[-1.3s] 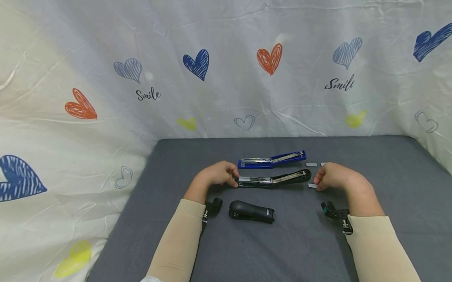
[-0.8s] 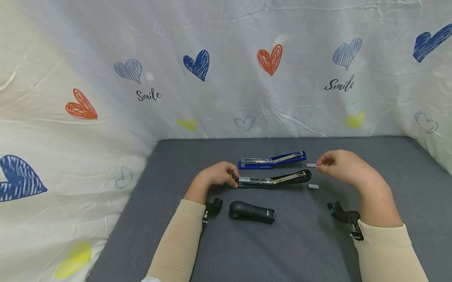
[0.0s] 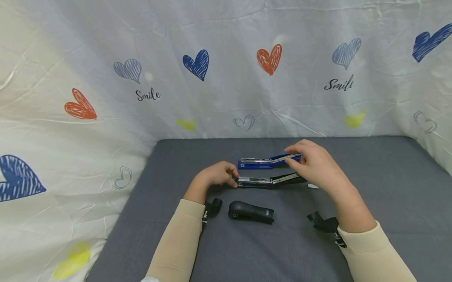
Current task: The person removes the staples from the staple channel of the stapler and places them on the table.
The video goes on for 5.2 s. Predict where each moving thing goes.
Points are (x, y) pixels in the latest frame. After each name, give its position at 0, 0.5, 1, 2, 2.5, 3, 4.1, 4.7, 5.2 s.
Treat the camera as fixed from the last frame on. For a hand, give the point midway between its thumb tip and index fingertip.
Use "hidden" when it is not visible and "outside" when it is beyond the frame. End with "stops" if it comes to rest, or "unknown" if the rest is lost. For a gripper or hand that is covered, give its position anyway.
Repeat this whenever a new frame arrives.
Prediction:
silver staple strip: (244, 179) (244, 179) (244, 179) (242, 178) (248, 175) (259, 165) (295, 154) (321, 165) (330, 184)
right hand: (284, 158) (251, 184) (250, 185) (246, 179) (250, 175) (263, 167) (299, 155) (323, 166) (335, 183)

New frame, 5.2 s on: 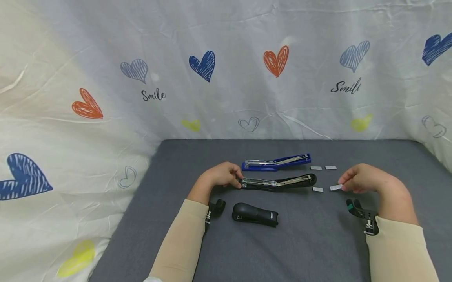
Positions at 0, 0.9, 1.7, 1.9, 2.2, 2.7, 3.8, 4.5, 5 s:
black stapler: (255, 215) (255, 215) (255, 215) (255, 215) (246, 214) (245, 217) (260, 218) (267, 217) (267, 217)
left hand: (240, 184) (241, 184) (241, 183) (241, 183) (241, 183) (234, 205) (237, 220) stops
right hand: (341, 187) (330, 174) (253, 199) (242, 207) (239, 213) (239, 215) (265, 208) (301, 210) (300, 211)

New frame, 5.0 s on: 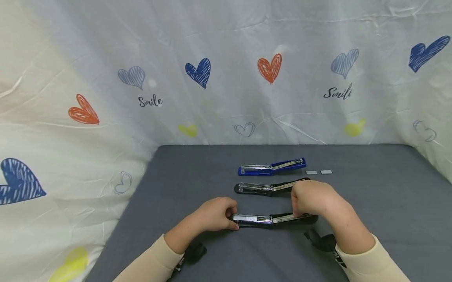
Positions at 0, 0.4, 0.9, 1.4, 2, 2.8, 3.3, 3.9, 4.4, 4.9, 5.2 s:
black stapler: (263, 221) (263, 220) (256, 221) (255, 221) (252, 221) (253, 222) (251, 222) (262, 221) stops
silver staple strip: (251, 219) (251, 219) (251, 219) (251, 219) (249, 218) (251, 218) (249, 216) (257, 209) (281, 197) (305, 194) (317, 198)
right hand: (296, 214) (285, 208) (261, 223) (256, 224) (255, 224) (253, 223) (249, 216) (258, 209) (283, 201) (308, 197) (321, 200)

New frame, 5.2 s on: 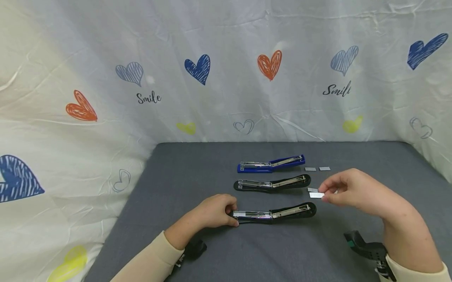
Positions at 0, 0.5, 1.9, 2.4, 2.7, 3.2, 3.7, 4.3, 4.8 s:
silver staple strip: (316, 195) (321, 206) (321, 217) stops
right hand: (320, 197) (325, 209) (322, 188) (288, 185) (268, 194) (245, 220) (243, 219) (243, 218) (239, 212)

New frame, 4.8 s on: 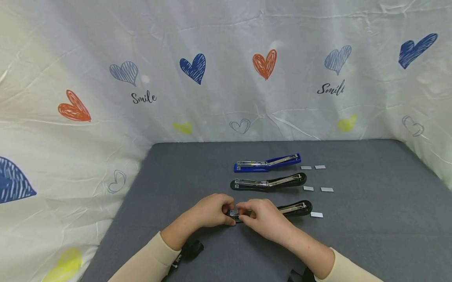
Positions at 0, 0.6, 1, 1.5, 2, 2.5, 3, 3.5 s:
silver staple strip: (234, 212) (234, 212) (235, 212) (244, 208) (265, 197) (295, 185) (320, 192) (332, 207)
right hand: (236, 211) (234, 214) (236, 212) (244, 206) (265, 199) (296, 187) (321, 194) (336, 210)

